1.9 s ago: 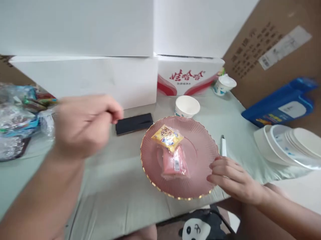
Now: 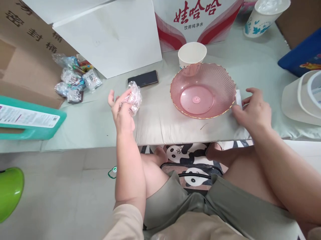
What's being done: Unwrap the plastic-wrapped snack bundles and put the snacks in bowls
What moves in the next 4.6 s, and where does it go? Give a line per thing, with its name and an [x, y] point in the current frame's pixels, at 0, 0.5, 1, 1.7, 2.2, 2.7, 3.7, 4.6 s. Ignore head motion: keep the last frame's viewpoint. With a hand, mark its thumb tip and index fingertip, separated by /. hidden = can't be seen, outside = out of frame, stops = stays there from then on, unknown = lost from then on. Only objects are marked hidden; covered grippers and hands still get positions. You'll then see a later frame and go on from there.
pink plastic-wrapped snack bundle: [133, 97] [149, 84] [156, 91] [154, 98] [157, 88] [149, 89] [176, 98] [167, 97]
yellow plastic-wrapped snack bundle: [133, 102] [131, 117] stops
white utility knife: [239, 100] [249, 67] [266, 55] [278, 65] [187, 57] [190, 92] hidden [204, 115]
pink gold-rimmed bowl: [203, 91] [203, 91] [203, 91] [233, 87] [237, 81] stops
white paper bowl with blue print: [192, 57] [192, 57] [192, 57] [192, 57] [191, 56] [186, 77] [173, 71] [173, 71]
left hand: [126, 102]/[129, 91] [130, 83]/[155, 79] [152, 86]/[158, 87] [154, 96]/[154, 95] [158, 87]/[158, 85] [148, 89]/[149, 87] [180, 96]/[177, 88] [160, 86]/[165, 83]
right hand: [235, 108]/[245, 91] [243, 89]/[241, 72] [237, 77]/[247, 74] [268, 79]/[266, 74] [189, 74]/[182, 68] [195, 101]/[188, 100] unknown

